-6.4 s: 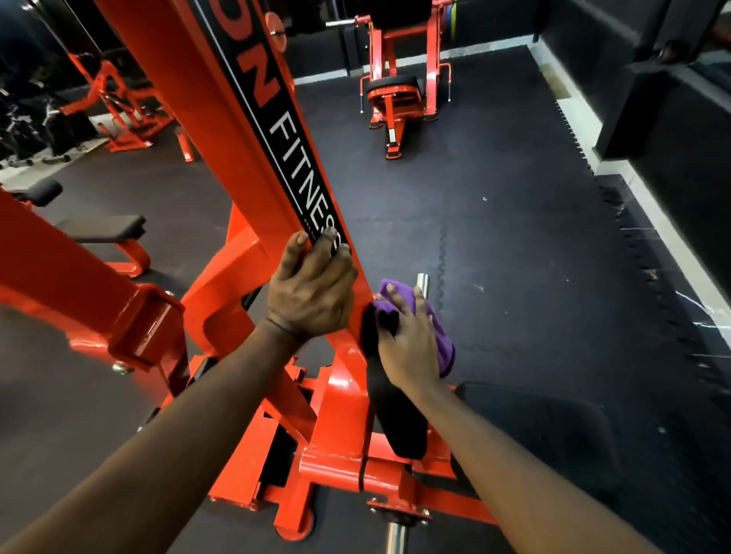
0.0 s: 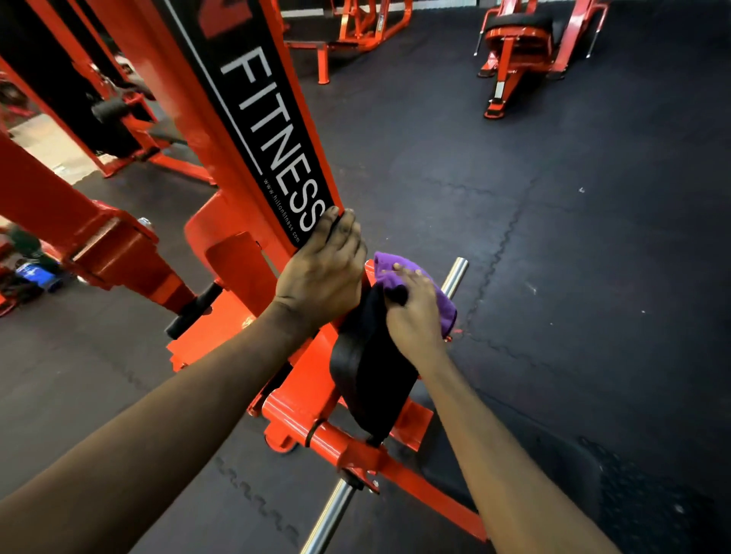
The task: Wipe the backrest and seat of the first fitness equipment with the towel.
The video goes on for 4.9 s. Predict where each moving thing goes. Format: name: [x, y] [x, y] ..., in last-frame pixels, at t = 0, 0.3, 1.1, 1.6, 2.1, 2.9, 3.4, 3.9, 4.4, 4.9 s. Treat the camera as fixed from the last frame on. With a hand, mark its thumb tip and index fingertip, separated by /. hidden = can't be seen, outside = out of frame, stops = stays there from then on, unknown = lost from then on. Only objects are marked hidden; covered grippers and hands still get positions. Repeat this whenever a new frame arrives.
purple towel with black trim: [418, 290] [393, 330] [329, 394] [352, 418] [369, 434] [373, 433] [404, 455] [388, 440] [439, 356] [441, 342]
left hand: [353, 264]/[350, 234] [356, 270]/[349, 236] [405, 311]/[392, 304] [411, 311]/[403, 289] [412, 310]/[405, 288] [425, 310]/[413, 286] [419, 304]/[407, 287] [415, 300]/[404, 292] stops
right hand: [385, 299]/[381, 277] [353, 370]/[356, 318] [323, 387]/[339, 381] [344, 407]/[368, 408] [376, 436]/[374, 428] [371, 441]/[380, 437] [393, 457]/[409, 457] [401, 408]/[392, 412] [431, 362]/[425, 364] [436, 337]/[429, 341]

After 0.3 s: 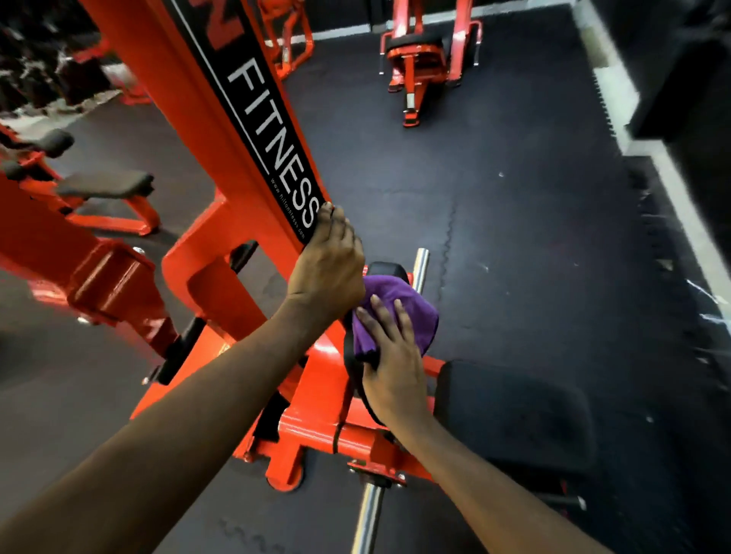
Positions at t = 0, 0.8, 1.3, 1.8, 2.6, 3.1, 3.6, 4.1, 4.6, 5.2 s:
purple towel with black trim: [396, 311] [357, 380] [375, 407] [388, 424] [391, 423] [421, 439] [402, 431] [429, 338] [428, 325] [411, 424]
left hand: [355, 260]/[338, 233] [403, 290]/[388, 290] [406, 292]/[393, 275] [407, 290]/[394, 274] [418, 288]/[401, 271] [412, 284]/[396, 272] [407, 281]/[395, 276] stops
right hand: [368, 358]/[360, 307] [349, 376]/[364, 365] [364, 399]/[387, 394] [395, 426]/[393, 416] [391, 431]/[399, 424] [412, 445]/[427, 440] [406, 397]/[399, 404] [423, 346]/[418, 350] [423, 321]/[417, 326] [411, 402]/[404, 402]

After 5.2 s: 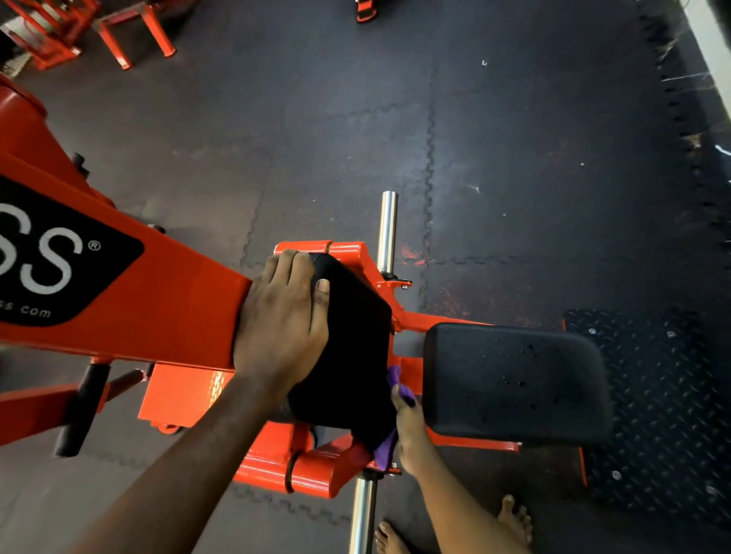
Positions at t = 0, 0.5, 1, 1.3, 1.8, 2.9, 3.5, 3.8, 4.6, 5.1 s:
purple towel with black trim: [392, 417] [385, 323] [383, 434] outside outside [564, 398] [546, 372] [562, 401] [558, 387] [533, 399]
left hand: [320, 282]/[313, 282] [310, 274]/[309, 273] [308, 305]/[305, 290] [376, 536]/[378, 448] outside [623, 407]/[577, 368] [582, 371]/[563, 341] [604, 412]/[585, 376] [597, 383]/[581, 352] [558, 390]/[539, 363]
right hand: [389, 392]/[382, 392] [355, 346]/[366, 320] [379, 426]/[377, 416] [445, 530]/[447, 511] outside [623, 382]/[613, 370] [611, 395]/[605, 375] [611, 396]/[604, 378] [610, 394]/[603, 377] [600, 361]/[599, 339]

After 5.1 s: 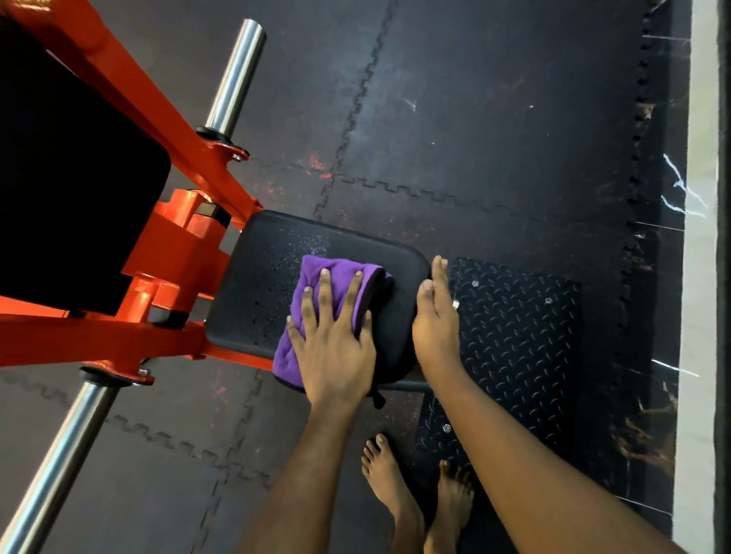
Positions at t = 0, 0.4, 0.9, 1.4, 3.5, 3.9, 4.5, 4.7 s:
purple towel with black trim: [329, 314] [360, 291] [268, 244] [299, 252] [378, 277] [384, 293] [301, 263] [351, 301]
left hand: [365, 310]/[350, 270] [393, 287]/[389, 251] [301, 229]/[285, 210] [322, 243]/[312, 215] unknown
right hand: [425, 282]/[438, 259] [432, 286]/[440, 264] [414, 255]/[429, 238] [413, 254]/[428, 240] [368, 231]/[382, 210] [370, 274]/[382, 246] [280, 262]/[260, 248] [343, 311]/[321, 290]

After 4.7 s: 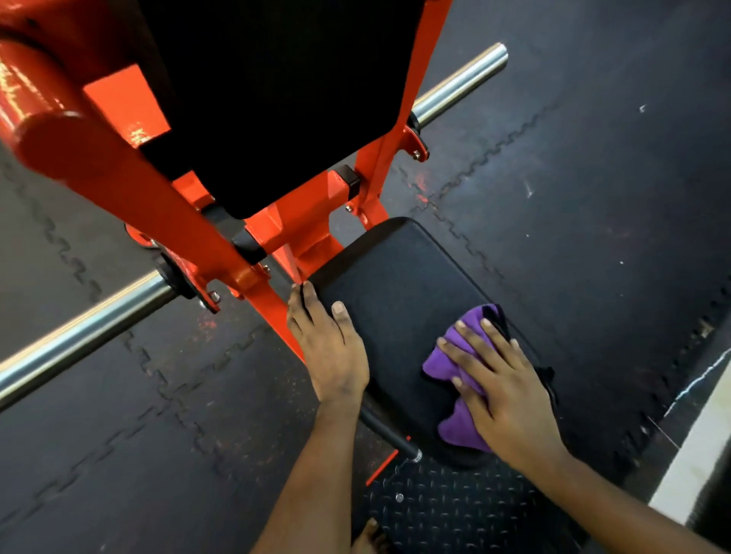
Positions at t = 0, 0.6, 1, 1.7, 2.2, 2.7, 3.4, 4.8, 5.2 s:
purple towel with black trim: [474, 375] [369, 323] [383, 351] [510, 480] [519, 459] [495, 441] [491, 352] [373, 309] [482, 367]
left hand: [332, 302]/[310, 285] [254, 341]/[268, 319] [287, 333]/[295, 312] [390, 393]/[414, 340] [497, 413]/[475, 419] [442, 348]/[420, 358] [316, 347]/[319, 310] [268, 320]/[277, 300] [305, 339]/[304, 308]
right hand: [459, 378]/[445, 341] [342, 327]/[316, 306] [358, 342]/[339, 306] [522, 441]/[533, 412] [598, 445]/[548, 403] [548, 403]/[563, 383] [464, 327]/[479, 291] [353, 331]/[319, 306] [457, 374]/[452, 325]

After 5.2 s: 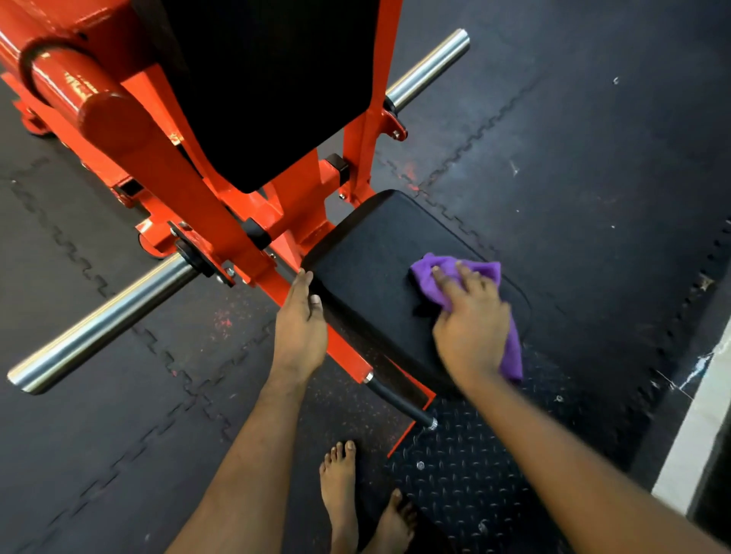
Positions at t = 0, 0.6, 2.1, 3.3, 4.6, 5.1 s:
purple towel with black trim: [471, 306] [474, 367] [458, 273] [441, 246] [469, 324] [483, 303]
left hand: [311, 298]/[308, 272] [458, 339]/[452, 329] [321, 255]/[370, 244] [393, 207]/[413, 173] [498, 341]/[509, 298] [513, 318]/[522, 282]
right hand: [450, 315]/[441, 274] [501, 355]/[497, 326] [586, 305]/[590, 286] [507, 259]/[522, 244] [524, 367]/[531, 324] [518, 343]/[536, 317]

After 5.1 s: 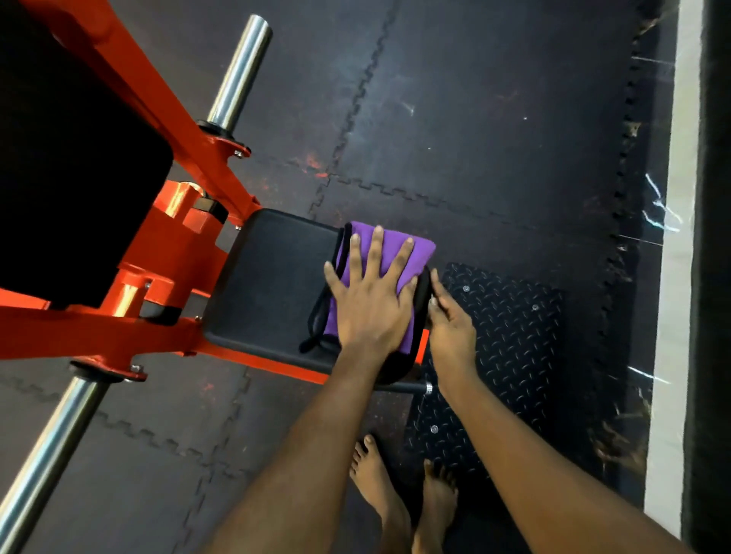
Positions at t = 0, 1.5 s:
purple towel with black trim: [375, 283] [253, 308]
left hand: [407, 285]/[401, 246] [256, 293]/[240, 271]
right hand: [427, 303]/[429, 273] [398, 270]/[419, 243]

